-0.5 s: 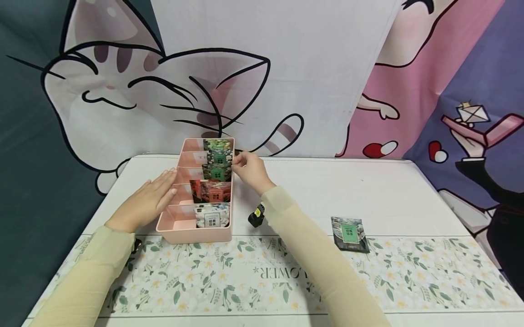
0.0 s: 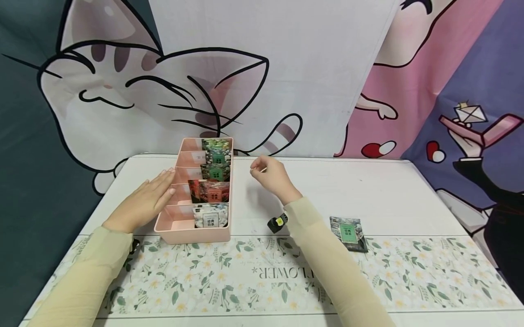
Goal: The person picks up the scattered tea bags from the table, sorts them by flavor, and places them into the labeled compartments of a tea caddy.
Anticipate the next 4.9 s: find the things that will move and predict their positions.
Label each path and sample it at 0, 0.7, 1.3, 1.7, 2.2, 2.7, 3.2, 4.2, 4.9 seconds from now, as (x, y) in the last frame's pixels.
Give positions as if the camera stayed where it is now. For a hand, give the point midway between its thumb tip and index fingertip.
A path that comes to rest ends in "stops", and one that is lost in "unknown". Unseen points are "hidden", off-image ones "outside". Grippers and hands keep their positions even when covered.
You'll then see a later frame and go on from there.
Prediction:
dark tea bag with green label: (348, 233) (348, 233) (348, 233) (348, 233) (348, 233) (349, 234) (347, 232) (327, 221) (311, 208)
right hand: (251, 170) (284, 176) (317, 191) (335, 204) (353, 219) (356, 229) (355, 224) (332, 207) (321, 196)

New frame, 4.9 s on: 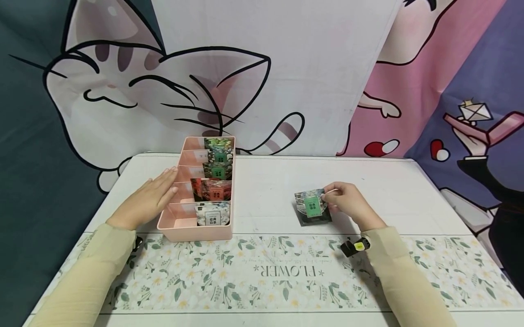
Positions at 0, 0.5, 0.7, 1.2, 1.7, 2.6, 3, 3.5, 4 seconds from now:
dark tea bag with green label: (313, 207) (298, 190) (290, 184) (275, 173) (259, 159) (228, 151) (218, 158) (218, 165) (218, 173)
right hand: (323, 195) (312, 181) (305, 175) (289, 164) (275, 153) (244, 146) (234, 152) (233, 158) (233, 160)

